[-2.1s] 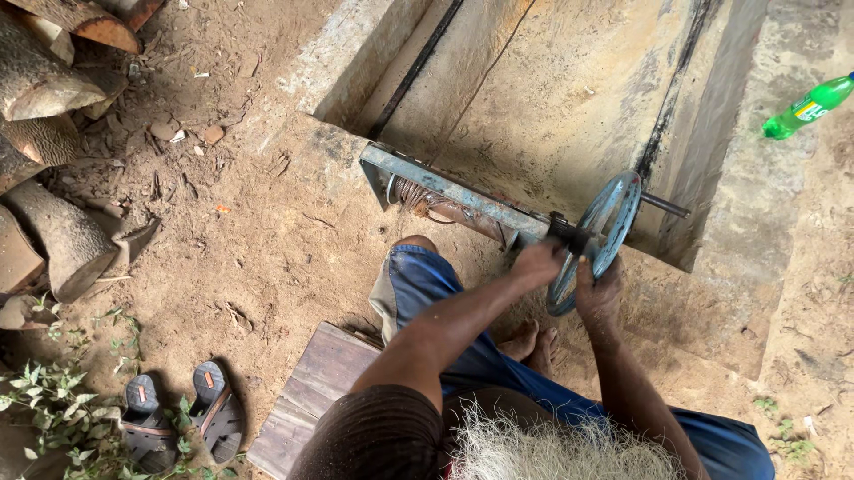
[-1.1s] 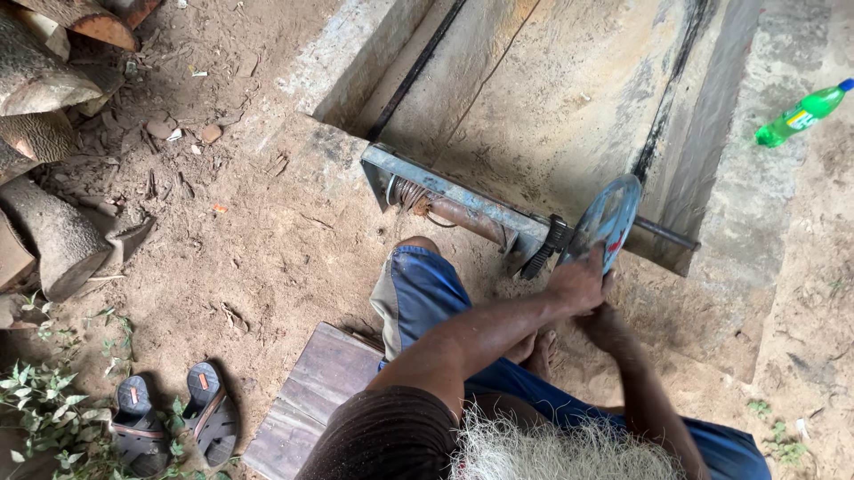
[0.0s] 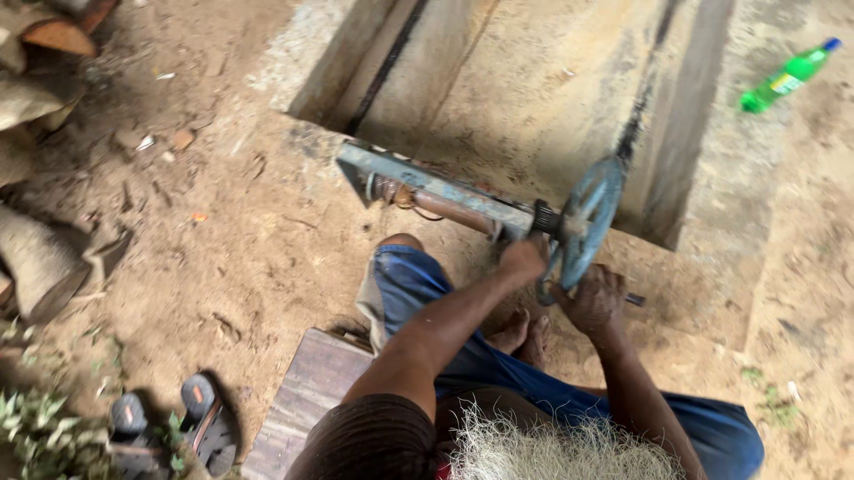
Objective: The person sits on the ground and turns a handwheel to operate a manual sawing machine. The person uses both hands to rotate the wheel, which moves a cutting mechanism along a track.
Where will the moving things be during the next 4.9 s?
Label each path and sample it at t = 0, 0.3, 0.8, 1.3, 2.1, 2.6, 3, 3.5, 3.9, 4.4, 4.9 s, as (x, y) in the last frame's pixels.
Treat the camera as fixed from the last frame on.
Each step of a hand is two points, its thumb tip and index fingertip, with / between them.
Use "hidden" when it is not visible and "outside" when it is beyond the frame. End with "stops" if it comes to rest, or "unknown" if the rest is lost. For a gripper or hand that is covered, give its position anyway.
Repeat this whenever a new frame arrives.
left hand: (547, 244)/(539, 246) (603, 203)/(582, 196) (592, 269)/(571, 236) (565, 314)/(559, 278) (597, 208)/(580, 205) (594, 235)/(576, 212) (579, 264)/(562, 230) (559, 298)/(555, 273) (560, 229)/(550, 212) (602, 230)/(584, 207) (579, 286)/(565, 249)
right hand: (546, 288)/(572, 276) (535, 313)/(559, 294) (543, 309)/(553, 297) (578, 215)/(580, 216) (542, 282)/(545, 271) (527, 298)/(530, 296) (594, 241)/(585, 242) (562, 232)/(562, 232) (546, 269)/(547, 266) (527, 288)/(527, 284) (679, 245)/(685, 240)

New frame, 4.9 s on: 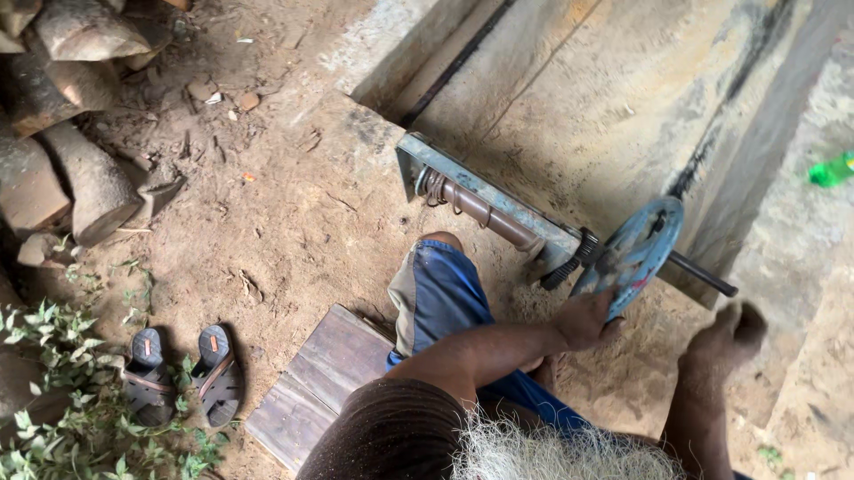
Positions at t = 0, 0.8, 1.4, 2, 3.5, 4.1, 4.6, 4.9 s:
blue metal handwheel: (630, 259) (630, 258) (643, 257) (658, 257) (656, 250) (656, 250) (654, 253) (653, 259)
left hand: (621, 322)/(614, 282) (618, 333)/(608, 312) (712, 231)/(678, 229) (699, 272)/(676, 259) (702, 259)/(680, 248) (666, 296)/(654, 264) (648, 320)/(642, 278) (640, 262)/(632, 257)
right hand: (736, 302)/(743, 298) (625, 271)/(651, 274) (624, 309)/(650, 291) (627, 327)/(639, 311) (585, 333)/(598, 315) (734, 231)/(721, 238) (668, 233)/(666, 237) (659, 257)/(667, 255)

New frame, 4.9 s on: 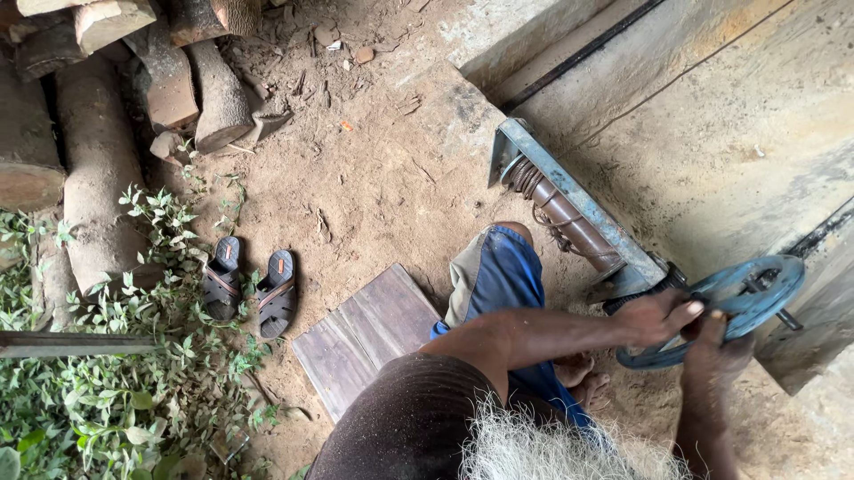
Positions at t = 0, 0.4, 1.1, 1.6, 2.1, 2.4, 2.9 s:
blue metal handwheel: (713, 311) (706, 310) (698, 303) (685, 316) (682, 304) (675, 308) (685, 307)
left hand: (697, 309)/(688, 303) (783, 303)/(751, 281) (697, 347)/(698, 302) (649, 371)/(657, 336) (664, 291)/(658, 281) (729, 286)/(698, 272) (699, 326)/(677, 306)
right hand: (721, 309)/(730, 310) (667, 333)/(681, 326) (708, 347)/(694, 353) (699, 315)/(708, 306) (621, 351)/(678, 341) (591, 379)/(635, 356) (664, 345)/(660, 343)

